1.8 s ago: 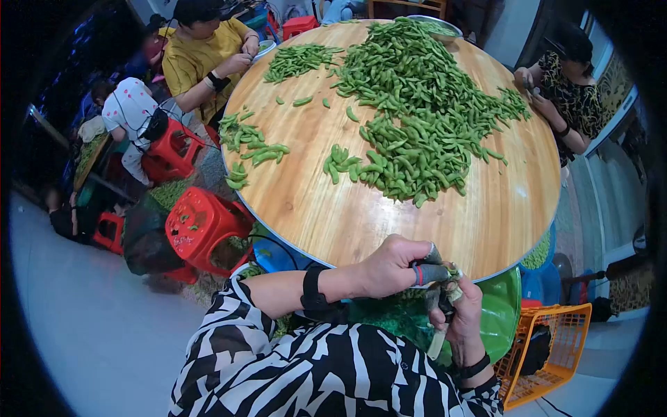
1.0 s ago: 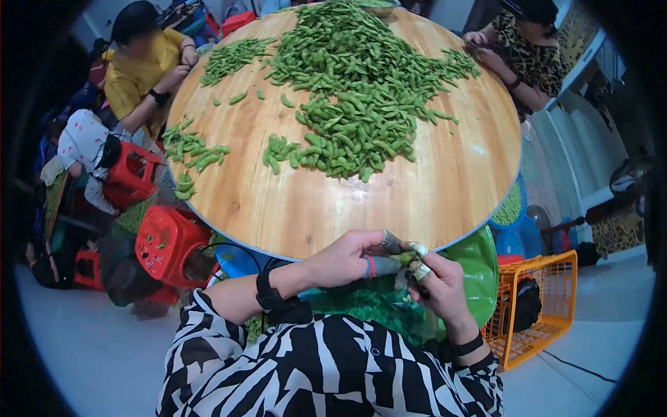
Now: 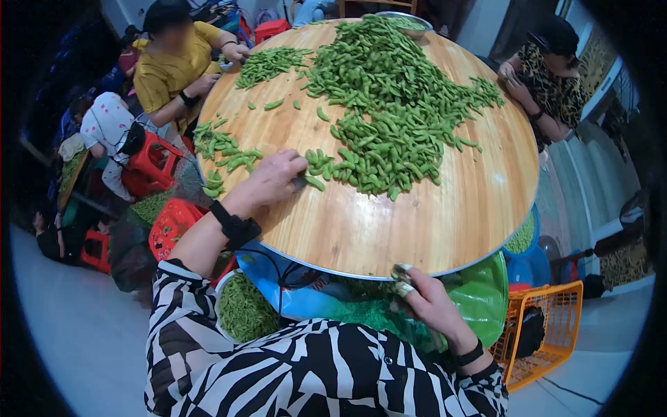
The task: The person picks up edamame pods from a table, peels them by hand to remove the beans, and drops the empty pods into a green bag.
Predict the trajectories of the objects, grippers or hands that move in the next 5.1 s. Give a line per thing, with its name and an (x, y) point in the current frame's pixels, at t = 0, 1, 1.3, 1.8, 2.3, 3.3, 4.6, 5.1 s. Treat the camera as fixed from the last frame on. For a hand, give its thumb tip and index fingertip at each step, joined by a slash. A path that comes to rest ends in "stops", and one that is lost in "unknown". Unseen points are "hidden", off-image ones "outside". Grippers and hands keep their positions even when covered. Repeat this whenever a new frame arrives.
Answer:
green edamame pod: hidden (430, 243) (429, 244) (429, 245) (429, 250) (431, 245) (425, 257) (427, 267)
left hand: (298, 180)/(301, 171) (426, 253)/(425, 236) (421, 252)/(421, 235) (421, 254)/(416, 239) (421, 256)/(415, 238) (419, 251)/(417, 248) (412, 260)/(413, 257) (409, 274)/(414, 255)
right hand: (403, 286)/(397, 278) (437, 267)/(423, 250) (440, 261)/(430, 234) (437, 264)/(422, 239) (436, 265)/(421, 243) (442, 256)/(422, 240) (426, 268)/(420, 265) (426, 273)/(420, 270)

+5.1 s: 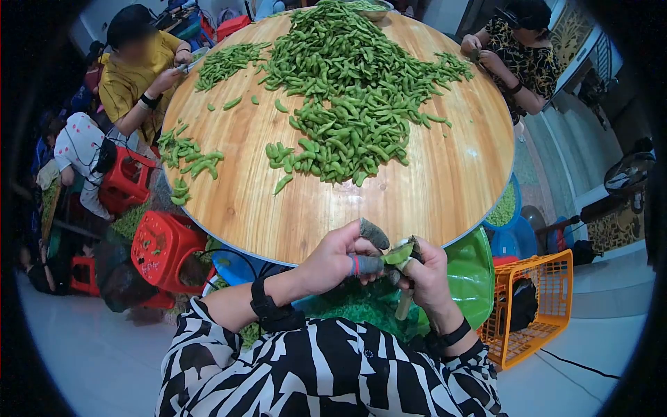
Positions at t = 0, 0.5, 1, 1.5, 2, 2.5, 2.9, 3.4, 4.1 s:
small knife with pale handle: (405, 295) (402, 297) (399, 302) (399, 310) (398, 305) (397, 300) (397, 296) (398, 300) (402, 304)
green edamame pod: (398, 253) (396, 249) (388, 254) (380, 266) (319, 215) (209, 183) stops
green edamame pod: (282, 183) (282, 183) (282, 183) (282, 183) (282, 183) (284, 181) (349, 215) (381, 234) (380, 242)
left hand: (379, 263)/(384, 242) (379, 260)/(384, 248) (376, 273)/(375, 264) (365, 284)/(363, 276) (306, 229)/(301, 221) (277, 185)/(274, 174) (344, 217)/(347, 215) (374, 237)/(380, 227) (367, 235)/(382, 237)
right hand: (398, 259)/(392, 257) (398, 255)/(391, 255) (393, 262)/(386, 262) (379, 278)/(377, 276) (419, 242)/(423, 233) (382, 268)/(380, 257) (394, 250)/(374, 235) (399, 248)/(382, 224) (396, 252)/(376, 236)

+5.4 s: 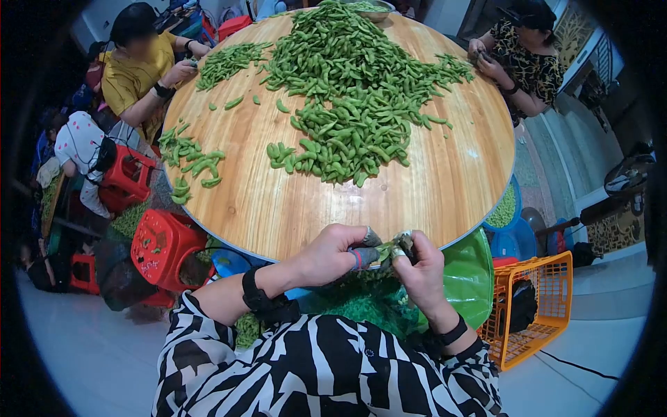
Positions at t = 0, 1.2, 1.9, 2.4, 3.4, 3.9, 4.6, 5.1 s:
small knife with pale handle: hidden (401, 303) (398, 290) (400, 294) (404, 300) (406, 290) (401, 257) (412, 257)
green edamame pod: (382, 253) hidden (207, 189) stops
green edamame pod: hidden hidden (377, 210) (391, 225) (388, 231) (389, 233) (378, 270) (381, 253)
green edamame pod: hidden hidden (361, 233) (365, 250) (365, 250) (365, 250) hidden hidden
left hand: (374, 258)/(380, 252) (254, 158)/(263, 147) (371, 219)/(375, 206) (381, 231)/(383, 228) (381, 242)/(368, 236) (378, 227)/(382, 236) (369, 255)/(374, 257) (368, 255)/(374, 257)
right hand: (397, 254)/(398, 244) (391, 260)/(380, 266) (404, 236)/(388, 215) (406, 242)/(388, 221) (402, 242)/(384, 224) (402, 241)/(390, 225) (391, 260)/(397, 243) (405, 260)/(409, 244)

